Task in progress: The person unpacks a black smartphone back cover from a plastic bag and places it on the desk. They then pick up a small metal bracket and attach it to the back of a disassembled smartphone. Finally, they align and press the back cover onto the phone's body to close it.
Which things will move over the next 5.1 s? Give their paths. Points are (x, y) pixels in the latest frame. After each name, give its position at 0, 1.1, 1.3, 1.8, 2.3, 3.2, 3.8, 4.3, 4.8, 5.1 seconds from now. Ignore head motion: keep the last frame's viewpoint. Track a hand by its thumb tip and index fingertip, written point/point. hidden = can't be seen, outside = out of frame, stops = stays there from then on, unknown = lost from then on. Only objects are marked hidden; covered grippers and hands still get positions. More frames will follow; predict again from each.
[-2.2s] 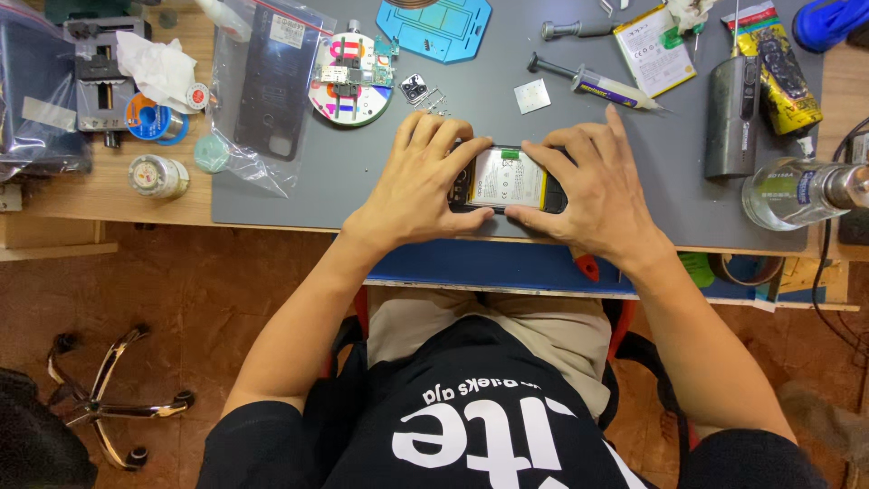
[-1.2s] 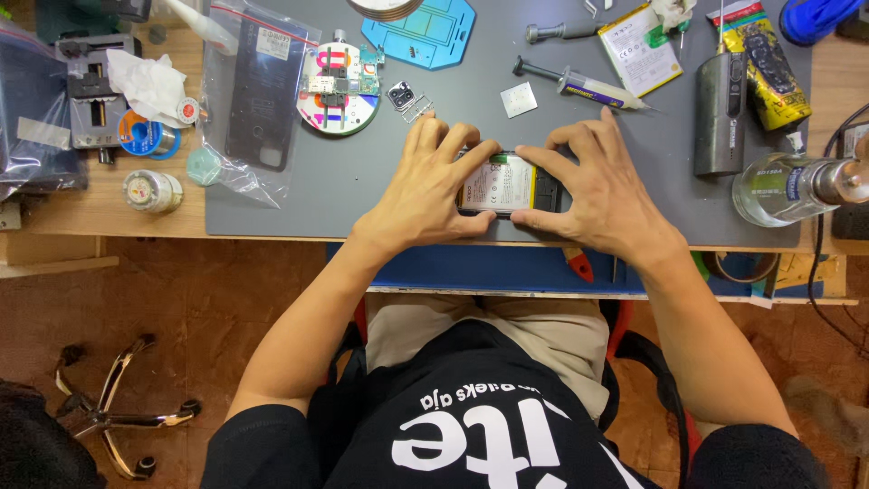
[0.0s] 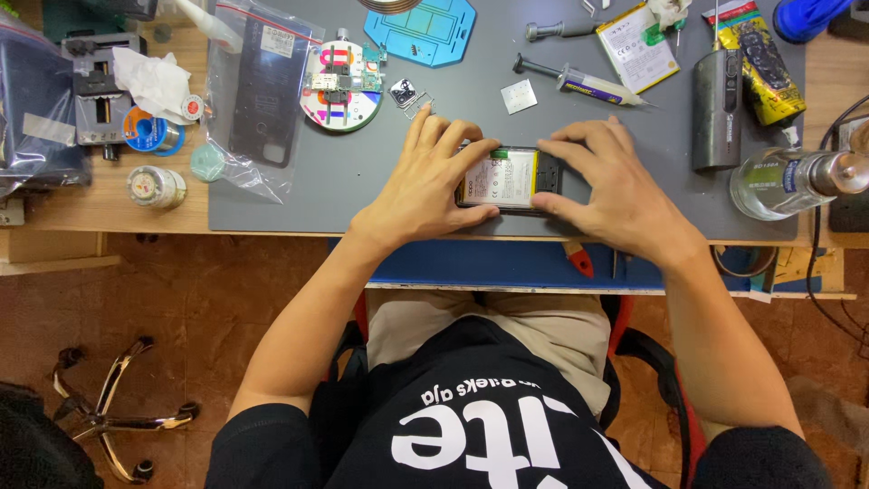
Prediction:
left hand: (496, 212)/(496, 144) (498, 214)/(497, 149) (484, 214)/(491, 148) (478, 213)/(490, 147) (461, 213)/(474, 136) (483, 212)/(481, 144) (484, 211)/(492, 147) (484, 213)/(498, 148) (484, 211)/(499, 145) (503, 205)/(500, 144)
right hand: (538, 198)/(542, 147) (542, 181)/(555, 149) (542, 181)/(554, 152) (498, 208)/(524, 149) (491, 208)/(514, 149) (520, 217)/(551, 146) (515, 219)/(527, 150) (514, 222)/(522, 149) (532, 210)/(543, 150) (541, 215)/(546, 151)

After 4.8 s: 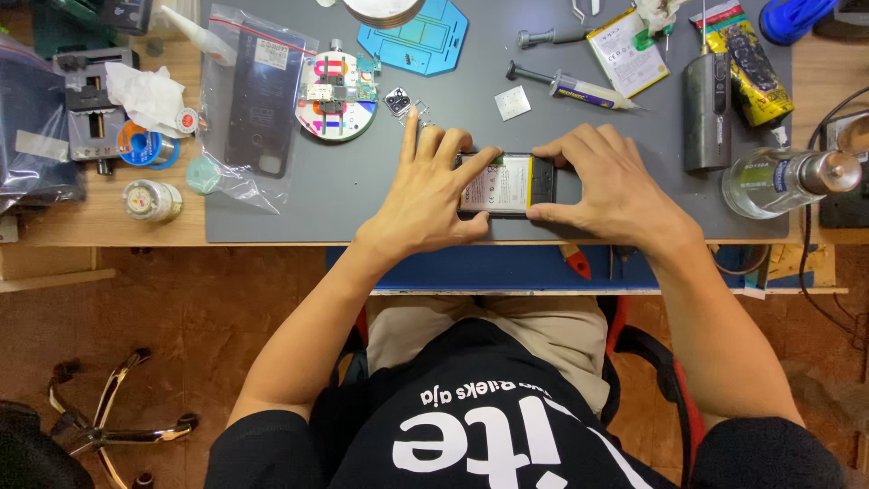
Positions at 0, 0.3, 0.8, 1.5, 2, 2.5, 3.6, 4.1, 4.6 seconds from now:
disassembled black smartphone with exposed battery: (492, 185) (493, 184) (490, 185) (470, 185) (472, 186) (486, 186) (472, 187) (486, 190) (483, 193)
left hand: (481, 217)/(494, 152) (500, 211)/(495, 151) (477, 220)/(465, 135) (417, 217)/(419, 153) (422, 221)/(420, 155) (425, 221)/(417, 159) (462, 205)/(483, 154) (483, 205)/(495, 156) (481, 188)/(497, 148)
right hand: (529, 216)/(538, 156) (538, 220)/(540, 156) (531, 220)/(534, 144) (449, 216)/(445, 153) (451, 221)/(446, 152) (533, 225)/(546, 151) (469, 244)/(495, 79) (472, 297)/(487, 111) (458, 293)/(471, 145)

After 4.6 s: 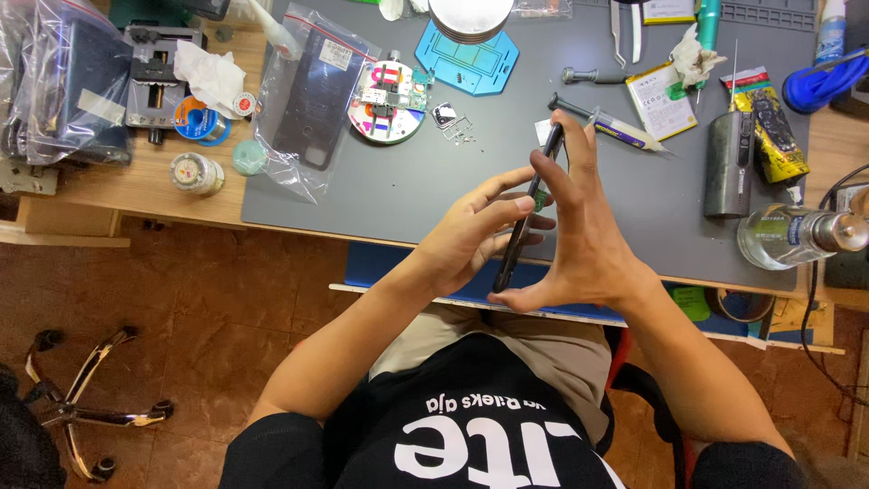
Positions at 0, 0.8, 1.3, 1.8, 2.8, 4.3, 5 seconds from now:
disassembled black smartphone with exposed battery: (527, 206) (515, 202) (515, 200) (516, 204) (516, 205) (502, 214) (510, 219)
left hand: (527, 201)/(539, 169) (509, 176)/(547, 185) (510, 192)/(533, 160) (517, 205)/(523, 160) (515, 197)/(528, 161) (501, 192)/(531, 179) (507, 188)/(546, 194)
right hand: (489, 298)/(534, 157) (482, 281)/(515, 146) (513, 252)/(569, 111) (553, 169)/(556, 112) (477, 289)/(527, 149) (456, 284)/(486, 179) (540, 187)/(549, 119)

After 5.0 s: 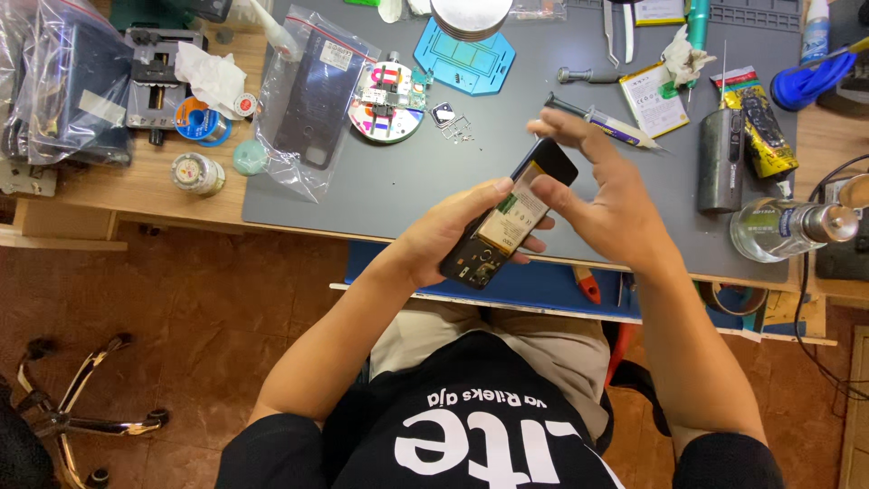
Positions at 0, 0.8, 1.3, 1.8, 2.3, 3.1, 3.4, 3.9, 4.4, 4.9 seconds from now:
disassembled black smartphone with exposed battery: (509, 213) (498, 158) (501, 169) (493, 173) (494, 176) (485, 168) (480, 167) (481, 169) (463, 159) (467, 157)
left hand: (506, 183)/(543, 189) (468, 165)/(482, 135) (470, 174)/(487, 147) (478, 182)/(482, 156) (482, 183)/(483, 160) (478, 176)/(473, 149) (463, 174)/(463, 155) (469, 179)/(466, 161) (450, 170)/(447, 156) (458, 169)/(449, 147)
right hand: (538, 180)/(545, 116) (550, 177)/(532, 173) (539, 183)/(524, 187) (531, 200)/(515, 192) (531, 199)/(513, 196) (535, 198)/(527, 198) (560, 176)/(571, 174) (544, 178)/(533, 202) (510, 217)/(507, 186) (502, 221)/(530, 166)

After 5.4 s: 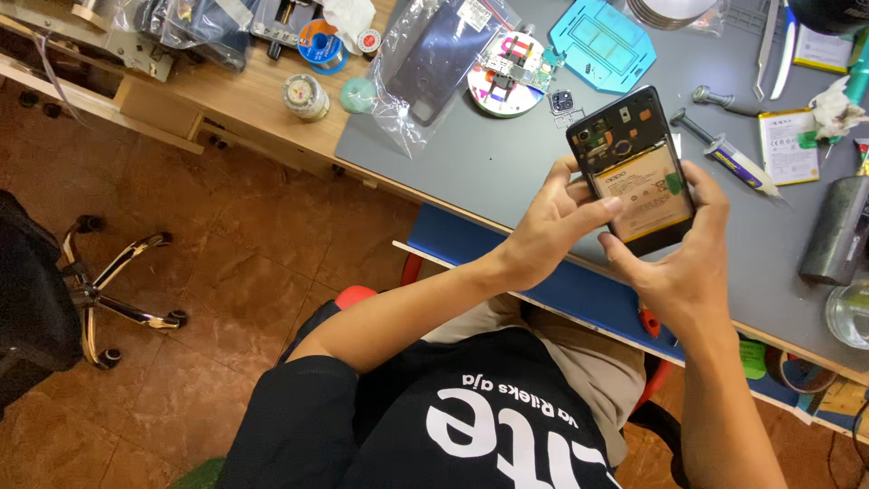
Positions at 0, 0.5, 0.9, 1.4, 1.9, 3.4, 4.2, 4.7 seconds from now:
disassembled black smartphone with exposed battery: (633, 173) (613, 178) (639, 187) (647, 188) (681, 181) (662, 183) (607, 191) (607, 191)
left hand: (613, 202)/(606, 171) (607, 181)/(585, 150) (598, 178)/(571, 153) (616, 195)/(571, 156) (608, 190)/(578, 162) (595, 229)/(641, 167) (559, 139)/(577, 86) outside
right hand: (610, 239)/(690, 168) (594, 233)/(663, 182) (617, 234)/(630, 218) (617, 233)/(628, 220) (607, 240)/(685, 169) (627, 243)/(673, 194) (636, 233)/(678, 176) (610, 227)/(621, 197)

